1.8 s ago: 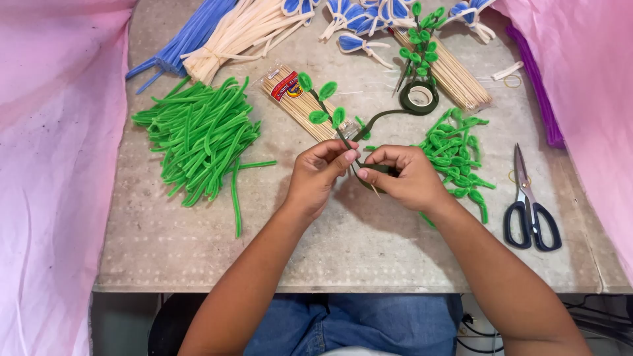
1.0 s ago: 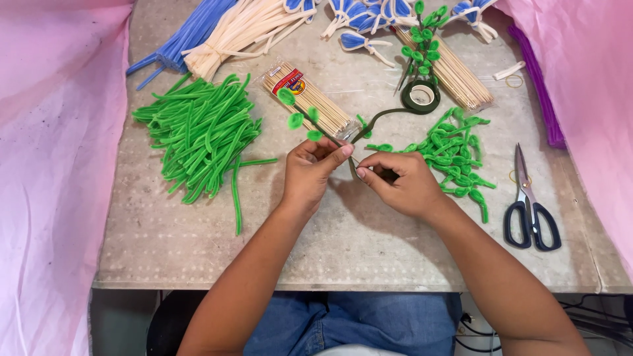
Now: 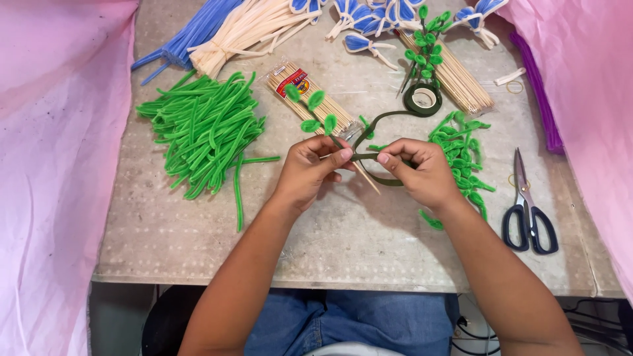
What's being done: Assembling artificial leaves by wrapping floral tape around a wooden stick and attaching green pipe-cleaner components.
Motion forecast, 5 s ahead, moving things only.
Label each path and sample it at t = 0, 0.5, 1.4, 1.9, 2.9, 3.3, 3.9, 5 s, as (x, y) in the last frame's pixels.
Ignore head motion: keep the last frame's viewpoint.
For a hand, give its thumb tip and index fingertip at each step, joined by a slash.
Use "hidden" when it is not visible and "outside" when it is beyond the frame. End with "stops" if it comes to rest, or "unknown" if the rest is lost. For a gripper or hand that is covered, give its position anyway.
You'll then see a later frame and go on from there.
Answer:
wooden stick with green pipe-cleaner leaves: (335, 141) (334, 137) (337, 140) (342, 141) (330, 151) (334, 143) (323, 145) (324, 149)
left hand: (349, 152)/(348, 145) (349, 147)/(344, 144) (353, 152)/(345, 152) (350, 147)/(354, 153) (344, 144)/(327, 150) (341, 145)/(333, 138) (340, 146)/(318, 123) (339, 154)/(315, 119)
right hand: (379, 156)/(377, 160) (383, 159)/(381, 161) (379, 165)/(376, 167) (388, 165)/(384, 168) (391, 160)/(389, 165) (394, 159)/(392, 164) (397, 159)/(394, 162) (398, 163)/(401, 169)

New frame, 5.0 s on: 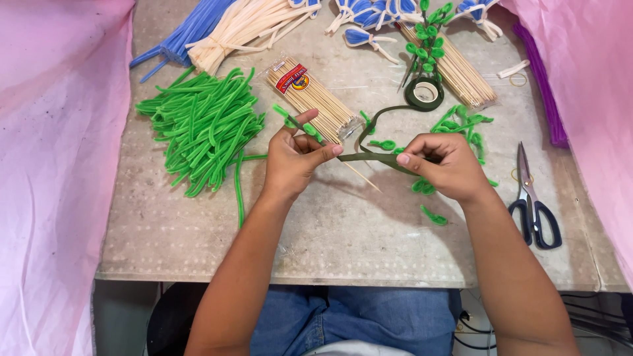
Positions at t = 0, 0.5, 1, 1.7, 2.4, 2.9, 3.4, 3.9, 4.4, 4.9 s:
wooden stick with green pipe-cleaner leaves: (324, 145) (335, 150) (346, 156) (341, 146) (336, 127) (348, 137) (342, 132) (345, 136) (343, 136) (340, 135)
dark green floral tape strip: (376, 157) (362, 185) (360, 190) (356, 184) (351, 167) (356, 172) (357, 170) (352, 170) (339, 186) (338, 186)
left hand: (339, 150)/(315, 115) (356, 160)/(336, 125) (364, 159)/(359, 142) (346, 144)/(347, 135) (328, 128)/(331, 116) (347, 137)/(351, 128) (343, 134)/(344, 123) (350, 135)/(348, 130) (344, 133)/(342, 129) (343, 132)/(344, 125)
right hand: (399, 159)/(402, 165) (367, 179)/(368, 176) (355, 173)/(355, 186) (406, 139)/(404, 135) (361, 170)/(358, 158) (373, 159)/(360, 134) (355, 166)/(361, 166) (351, 173)/(354, 173) (366, 155)/(370, 145) (365, 158)/(365, 160)

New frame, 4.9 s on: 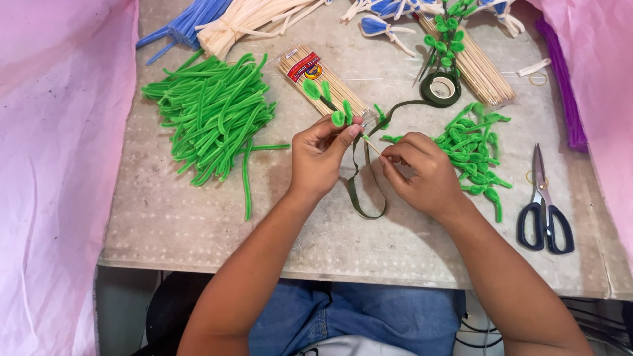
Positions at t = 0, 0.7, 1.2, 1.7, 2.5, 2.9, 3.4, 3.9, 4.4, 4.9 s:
wooden stick with green pipe-cleaner leaves: (356, 130) (357, 128) (354, 131) (360, 133) (371, 140) (372, 142) (364, 133) (368, 133) (365, 135) (372, 136)
dark green floral tape strip: (352, 182) (361, 176) (361, 176) (362, 179) (361, 180) (362, 182) (362, 179) (384, 155) (384, 154) (385, 165)
green pipe-cleaner leaf: (392, 138) (392, 138) (392, 138) (403, 142) (404, 145) (407, 151) hidden hidden hidden hidden
left hand: (361, 127)/(361, 119) (355, 124)/(357, 114) (355, 123)/(358, 114) (365, 128)/(366, 118) (382, 146)/(384, 136) (381, 144)/(383, 136) (370, 135)/(369, 125) (373, 133)/(373, 127) (367, 131)/(372, 121) (370, 139)/(383, 126)
right hand: (381, 154)/(381, 156) (378, 159)/(380, 161) (435, 142)/(432, 133) (400, 149)/(403, 143) (403, 144)/(398, 140) (407, 154)/(408, 142) (377, 162)/(398, 167) (383, 154)/(383, 160) (390, 158)/(382, 167) (384, 163)/(382, 173)

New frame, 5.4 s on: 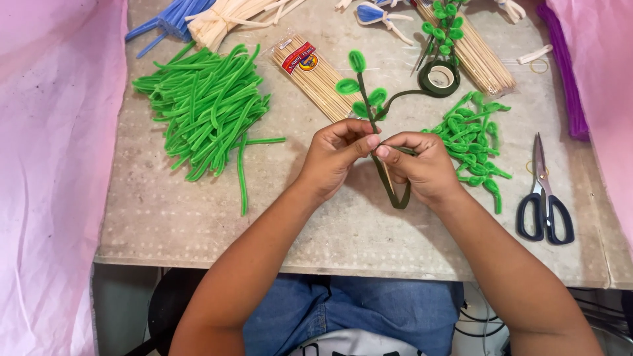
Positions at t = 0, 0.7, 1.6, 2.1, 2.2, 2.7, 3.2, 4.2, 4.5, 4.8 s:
wooden stick with green pipe-cleaner leaves: (374, 127) (391, 117) (376, 110) (366, 102) (370, 105) (379, 108) (388, 109) (386, 103) (390, 106) (395, 110)
dark green floral tape strip: (388, 151) (391, 189) (394, 148) (370, 167) (370, 170) (370, 170) (372, 175) (383, 175) (391, 166) (379, 173)
green pipe-cleaner leaf: hidden hidden hidden (406, 156) (408, 154) (417, 127) (397, 138) (395, 129) (405, 126) (417, 118)
left hand: (377, 139)/(375, 125) (400, 170)/(392, 141) (371, 129)/(380, 140) (359, 124)/(370, 131) (361, 125)/(372, 132) (369, 126)/(378, 134) (377, 131)/(386, 133) (377, 132)/(383, 136) (380, 135)/(387, 130) (380, 138)/(388, 125)
right hand: (378, 148)/(378, 149) (389, 136)/(393, 139) (407, 127)/(386, 133) (412, 157)/(410, 140) (414, 162)/(409, 147) (423, 121)/(415, 120) (398, 139)/(397, 132) (393, 138)/(397, 118) (406, 124)/(407, 117) (422, 113)/(421, 107)

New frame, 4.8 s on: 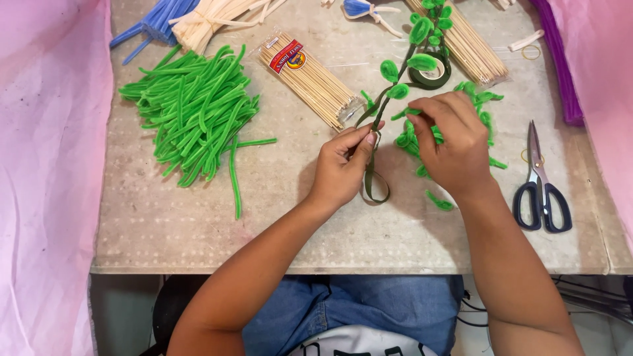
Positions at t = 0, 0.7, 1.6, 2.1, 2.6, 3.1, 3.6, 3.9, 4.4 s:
wooden stick with green pipe-cleaner leaves: (384, 105) (403, 109) (381, 100) (376, 99) (382, 102) (391, 103) (392, 107) (402, 115) (396, 104)
dark green floral tape strip: (371, 170) (379, 163) (385, 129) (378, 134) (394, 157) (402, 166) (403, 168) (414, 180) (402, 164)
green pipe-cleaner leaf: (405, 113) (394, 124) (373, 118) (369, 116) (376, 120) (376, 118) (382, 126) (386, 140) (394, 126)
left hand: (370, 134)/(377, 120) (376, 138)/(383, 123) (365, 125)/(382, 130) (361, 126)/(374, 133) (370, 133)/(383, 147) (375, 138)/(383, 135) (374, 140)/(387, 156) (383, 158)/(397, 177) (377, 138)/(386, 141)
right hand: (410, 107)/(409, 101) (392, 122)/(393, 116) (388, 128)/(381, 135) (377, 130)/(375, 141) (383, 124)/(378, 118) (383, 125)/(379, 123) (390, 129)/(383, 127) (392, 147)/(386, 152) (390, 132)/(392, 135)

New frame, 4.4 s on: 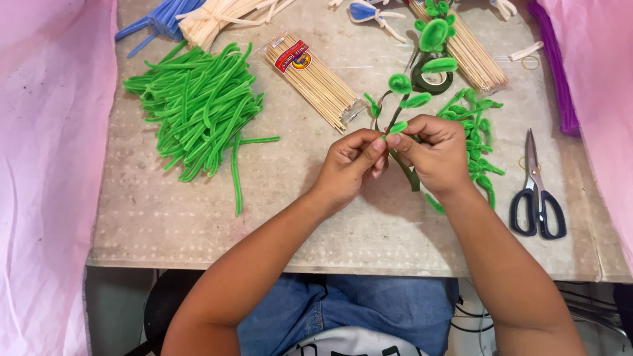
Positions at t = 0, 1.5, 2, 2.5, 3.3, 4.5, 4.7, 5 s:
wooden stick with green pipe-cleaner leaves: (401, 107) (419, 109) (423, 103) (427, 107) (401, 105) (387, 111) (387, 112) (378, 111)
dark green floral tape strip: (404, 166) (407, 167) (414, 176) (415, 171) (417, 169) (410, 179) (409, 179) (405, 181)
green pipe-cleaner leaf: (398, 128) (416, 128) (407, 114) (409, 117) (407, 121) (395, 127) (393, 134) (385, 133)
left hand: (381, 139)/(389, 142) (391, 148)/(393, 158) (381, 140)/(399, 165) (398, 153)/(406, 158) (398, 158)/(400, 146) (389, 133)/(395, 120) (384, 130)/(402, 123) (402, 142)/(399, 139)
right hand: (393, 134)/(395, 137) (390, 137)/(404, 144) (398, 135)/(388, 144) (395, 138)/(406, 143) (393, 140)/(394, 149) (390, 146)/(385, 157) (389, 146)/(385, 155) (387, 149)/(388, 162)

